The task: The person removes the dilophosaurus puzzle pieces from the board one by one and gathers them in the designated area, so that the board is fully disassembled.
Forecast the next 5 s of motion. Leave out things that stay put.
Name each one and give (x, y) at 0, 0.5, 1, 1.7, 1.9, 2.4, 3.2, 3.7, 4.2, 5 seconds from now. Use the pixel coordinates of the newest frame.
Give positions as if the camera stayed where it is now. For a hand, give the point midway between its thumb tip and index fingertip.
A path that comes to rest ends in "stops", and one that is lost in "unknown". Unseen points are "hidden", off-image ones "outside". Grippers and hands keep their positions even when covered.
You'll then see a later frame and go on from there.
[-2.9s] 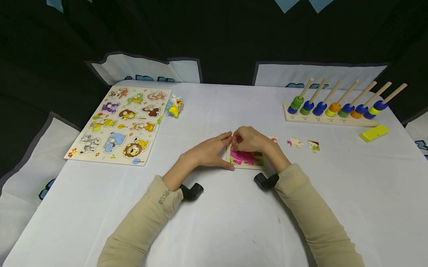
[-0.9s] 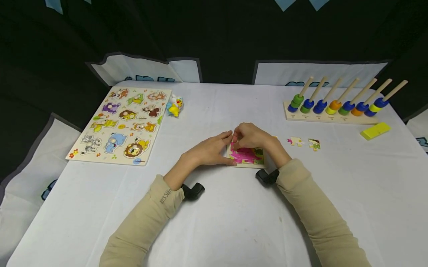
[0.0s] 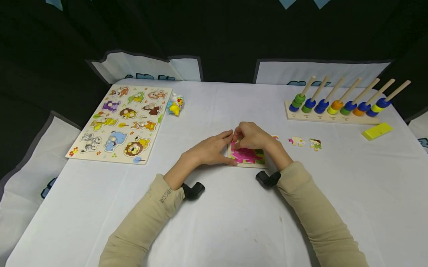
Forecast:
pink and green jigsaw piece: (235, 147) (235, 146) (235, 146) (243, 143) (247, 142) (257, 145) (276, 153) (281, 158) (275, 158) (274, 159)
right hand: (229, 146) (230, 145) (230, 145) (236, 140) (240, 140) (250, 143) (270, 151) (275, 155) (269, 156) (272, 157)

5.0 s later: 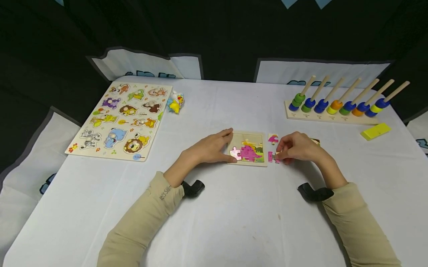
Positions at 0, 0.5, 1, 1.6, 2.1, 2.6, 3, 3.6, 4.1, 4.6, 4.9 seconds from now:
right hand: (271, 155) (272, 156) (273, 156) (269, 136) (243, 144) (242, 148) (241, 144) stops

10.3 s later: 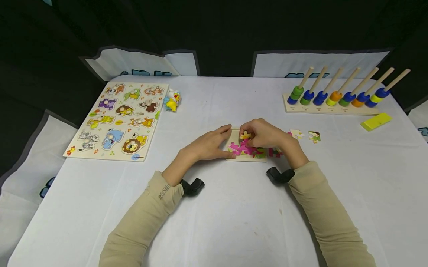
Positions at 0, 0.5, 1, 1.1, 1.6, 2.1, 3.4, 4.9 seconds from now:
pink and yellow jigsaw piece: (245, 142) (246, 143) (245, 144) (245, 145) (245, 145) (246, 145) (265, 127) (279, 114)
right hand: (239, 143) (243, 145) (242, 146) (242, 146) (241, 147) (239, 146) (258, 127) (274, 115)

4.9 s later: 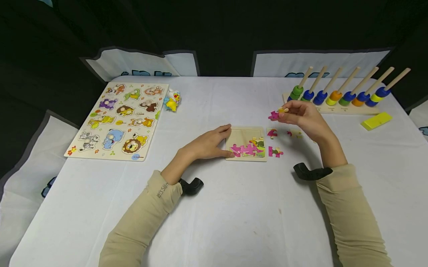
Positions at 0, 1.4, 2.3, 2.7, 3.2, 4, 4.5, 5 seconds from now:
pink and yellow jigsaw piece: (278, 114) (291, 143) (297, 152) (298, 153) stops
right hand: (273, 114) (286, 138) (290, 148) (291, 148) (292, 149) (292, 147) (263, 127) (254, 140)

